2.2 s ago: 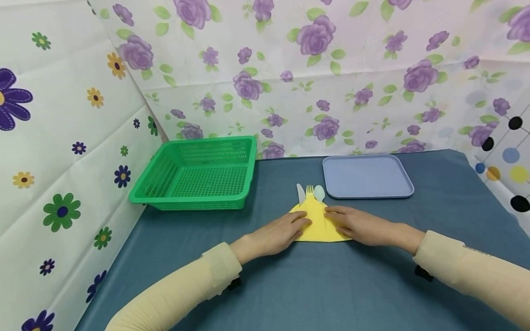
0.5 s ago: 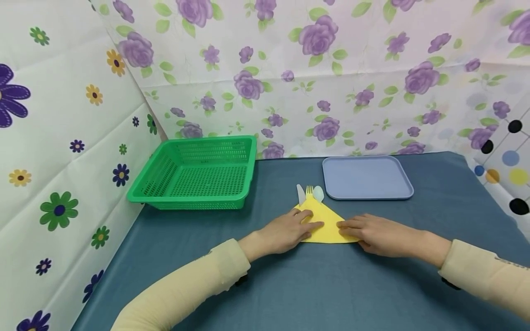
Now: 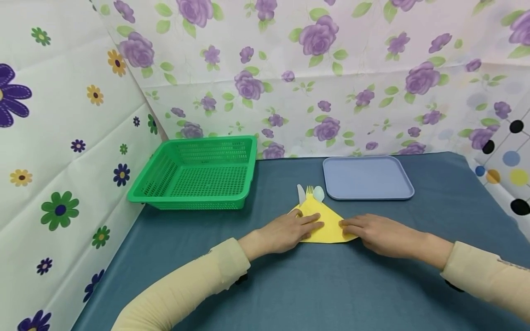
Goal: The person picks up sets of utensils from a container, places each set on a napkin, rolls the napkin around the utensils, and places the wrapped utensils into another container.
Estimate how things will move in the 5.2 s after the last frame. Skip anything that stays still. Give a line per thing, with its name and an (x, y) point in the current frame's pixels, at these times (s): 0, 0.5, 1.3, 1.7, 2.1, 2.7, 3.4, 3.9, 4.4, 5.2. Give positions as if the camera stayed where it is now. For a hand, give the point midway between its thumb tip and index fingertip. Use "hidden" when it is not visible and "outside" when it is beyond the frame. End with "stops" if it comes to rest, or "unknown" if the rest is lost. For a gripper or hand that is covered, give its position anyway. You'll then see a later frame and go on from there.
yellow napkin: (323, 224) (323, 224) (324, 224) (317, 224) (315, 224) stops
left hand: (313, 228) (313, 229) (314, 228) (314, 228) (309, 221) (304, 213) (305, 230) (303, 231) (302, 232) (299, 234)
right hand: (345, 235) (347, 233) (344, 218) (330, 232) (325, 234) (321, 237) (322, 233) (318, 227) (315, 229) (313, 232)

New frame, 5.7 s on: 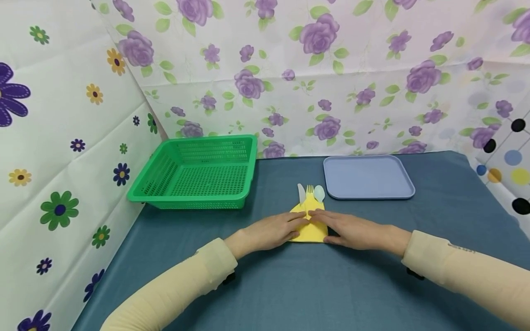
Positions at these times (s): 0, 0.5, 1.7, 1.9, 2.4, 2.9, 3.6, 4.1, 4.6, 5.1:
left hand: (300, 227) (298, 226) (299, 229) (299, 229) (300, 229) (297, 229) (288, 228) (293, 223) (292, 224) (280, 222)

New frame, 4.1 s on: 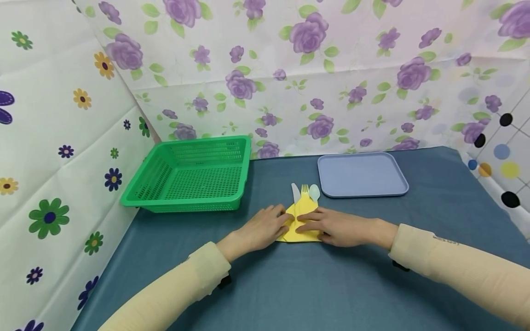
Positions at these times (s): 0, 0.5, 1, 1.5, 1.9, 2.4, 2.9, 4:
left hand: (288, 223) (287, 224) (276, 222) (266, 229) (268, 231) (275, 223) (274, 225) (283, 223)

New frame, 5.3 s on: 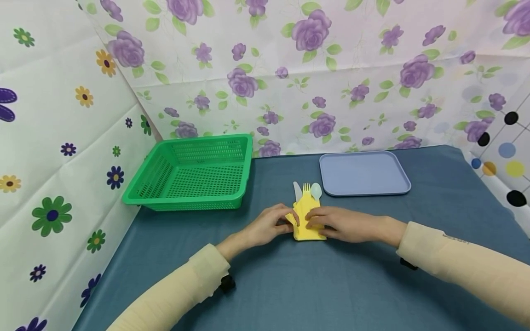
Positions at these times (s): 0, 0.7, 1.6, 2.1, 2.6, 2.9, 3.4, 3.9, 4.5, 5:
left hand: (293, 225) (301, 222) (304, 233) stops
right hand: (308, 230) (316, 227) (322, 225) (323, 216) (316, 234) (316, 234) (321, 234) (321, 236) (316, 231) (315, 231)

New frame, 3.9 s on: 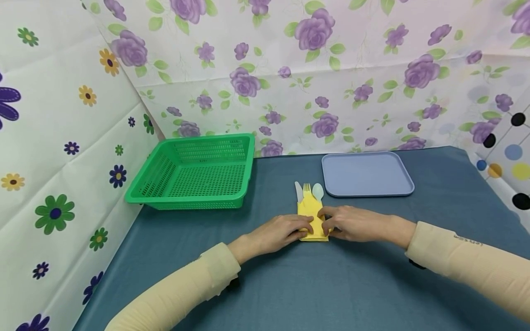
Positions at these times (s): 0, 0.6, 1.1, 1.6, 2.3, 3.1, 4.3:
right hand: (323, 237) (317, 232) (317, 232) (320, 226) (316, 234) (318, 222) (318, 231)

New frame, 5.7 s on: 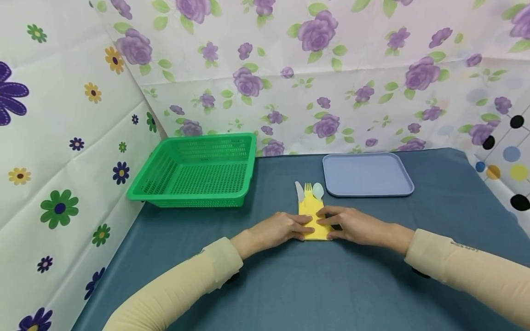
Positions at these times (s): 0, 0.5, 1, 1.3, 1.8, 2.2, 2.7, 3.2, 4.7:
yellow napkin: (313, 220) (313, 219) (314, 219) (314, 219) (314, 219) (314, 219) (314, 218) (313, 212) (311, 199)
plastic knife, fork and spoon set: (309, 191) (309, 191) (309, 191) (309, 191) (310, 190) (310, 189) (312, 188) (311, 180) (310, 164)
left hand: (306, 233) (305, 228) (305, 224) (302, 216) (296, 213) (305, 218) (306, 216) (310, 212) (310, 200)
right hand: (317, 231) (316, 228) (316, 223) (316, 224) (316, 224) (316, 223) (317, 224) (315, 220) (315, 210)

